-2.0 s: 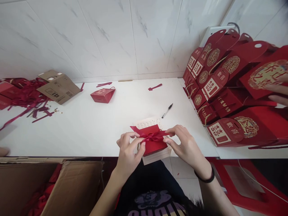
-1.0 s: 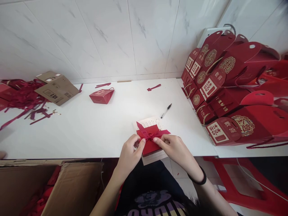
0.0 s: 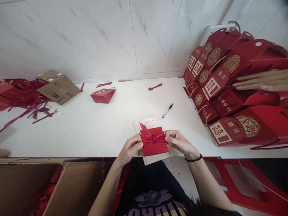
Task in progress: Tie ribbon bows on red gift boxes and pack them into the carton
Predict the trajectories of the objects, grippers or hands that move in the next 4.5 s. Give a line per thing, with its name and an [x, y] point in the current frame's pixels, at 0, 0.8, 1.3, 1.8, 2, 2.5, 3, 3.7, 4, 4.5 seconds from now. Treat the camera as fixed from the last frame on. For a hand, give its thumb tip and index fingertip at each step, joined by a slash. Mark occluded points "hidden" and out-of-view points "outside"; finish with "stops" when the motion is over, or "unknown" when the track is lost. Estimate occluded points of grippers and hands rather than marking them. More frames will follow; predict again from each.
left hand: [143, 142]/[139, 149] [150, 138]/[151, 139] [152, 139]/[153, 140] [145, 136]/[140, 143] [145, 136]/[140, 144] [144, 136]/[140, 144] [140, 138]/[138, 142] [148, 125]/[152, 125] [153, 116]/[156, 117] [148, 141]/[144, 140]
right hand: [164, 137]/[172, 142] [168, 131]/[166, 132] [157, 118]/[158, 116] [168, 128]/[173, 141] [162, 136]/[170, 145] [164, 136]/[171, 145] [169, 133]/[170, 140] [163, 152]/[170, 129] [153, 150]/[168, 130] [156, 154]/[170, 126]

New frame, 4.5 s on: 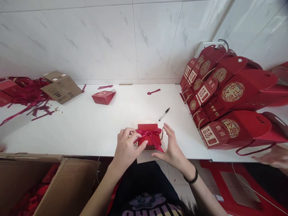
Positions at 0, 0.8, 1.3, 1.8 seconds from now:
red gift box with ribbon bow and gold cord handles: [148, 136] [150, 138] [154, 138] [167, 139]
left hand: [144, 140]/[141, 139] [134, 156]/[131, 160] [143, 134]/[136, 122] [171, 169]/[176, 170]
right hand: [151, 153]/[164, 127] [152, 147]/[157, 124] [161, 144]/[167, 126] [177, 147]/[194, 131]

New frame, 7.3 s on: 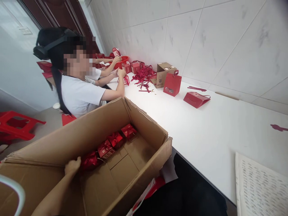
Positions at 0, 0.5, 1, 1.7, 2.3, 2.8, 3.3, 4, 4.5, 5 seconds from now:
tapered red gift box with strap: [196, 100] [196, 100] [196, 100] [196, 100] [196, 100] [196, 100] [196, 100] [196, 100] [196, 100] [232, 110]
notepad with handwriting: [263, 189] [263, 189] [263, 189] [249, 164] [248, 164] [247, 163] [249, 164] [253, 168] [250, 163] [250, 163]

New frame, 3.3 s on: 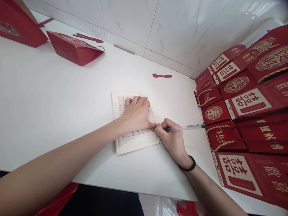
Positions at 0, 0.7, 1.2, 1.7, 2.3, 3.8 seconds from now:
tapered red gift box with strap: [75, 49] [75, 49] [75, 49] [108, 58] [173, 75] [145, 136]
clear pen with black grip: [181, 128] [197, 121] [182, 126] [171, 130] stops
left hand: [158, 124]/[149, 109] [153, 122]/[149, 110] [99, 68]/[89, 51] unknown
right hand: [159, 125]/[167, 134] [173, 110]/[171, 116] [173, 111]/[172, 109] [181, 114]/[177, 99] [171, 82]/[179, 71] [164, 115]/[164, 113]

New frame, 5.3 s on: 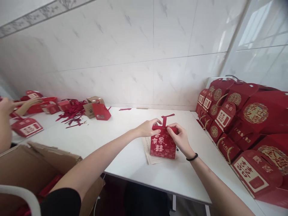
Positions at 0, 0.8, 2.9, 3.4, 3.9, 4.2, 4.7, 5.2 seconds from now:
tapered red gift box with strap: [163, 143] [76, 130] [81, 210] hidden hidden hidden hidden hidden
clear pen with black grip: [177, 148] [177, 148] [177, 148] [177, 148] [174, 140] [175, 139] [177, 133] [179, 139]
notepad with handwriting: [151, 154] [151, 154] [151, 154] [151, 154] [151, 154] [159, 148] [157, 147] [151, 145]
left hand: [159, 132]/[160, 125] [43, 118]/[49, 119] [79, 207]/[79, 206] unknown
right hand: [167, 127]/[167, 129] [142, 146]/[140, 139] unknown

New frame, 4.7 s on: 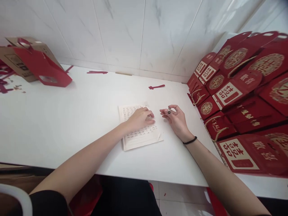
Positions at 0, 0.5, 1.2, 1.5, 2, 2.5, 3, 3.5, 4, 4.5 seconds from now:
clear pen with black grip: [168, 112] [169, 121] [164, 123] [163, 123] [162, 122] [163, 121] [170, 121] [151, 136] stops
notepad with handwriting: [140, 128] [132, 126] [133, 125] [133, 125] [132, 125] [132, 125] [128, 126] [118, 154] stops
red gift box with ribbon bow and cream label: hidden hidden hidden hidden hidden hidden hidden [99, 116] [105, 116] [114, 148]
left hand: [154, 122]/[153, 119] [148, 121]/[148, 119] [152, 125]/[148, 113] [151, 125]/[149, 113] [153, 125]/[149, 113] [153, 126]/[148, 113] [155, 125]/[155, 122] [93, 117]/[59, 101] [93, 132]/[77, 107] [79, 197]/[95, 161]
right hand: [166, 109]/[169, 109] [155, 115]/[159, 121] [151, 125]/[158, 130] [151, 124]/[158, 130] [152, 123]/[159, 129] [154, 123]/[162, 128] [164, 112]/[162, 110] [162, 116]/[157, 110] [159, 118]/[154, 116] [109, 152]/[109, 140]

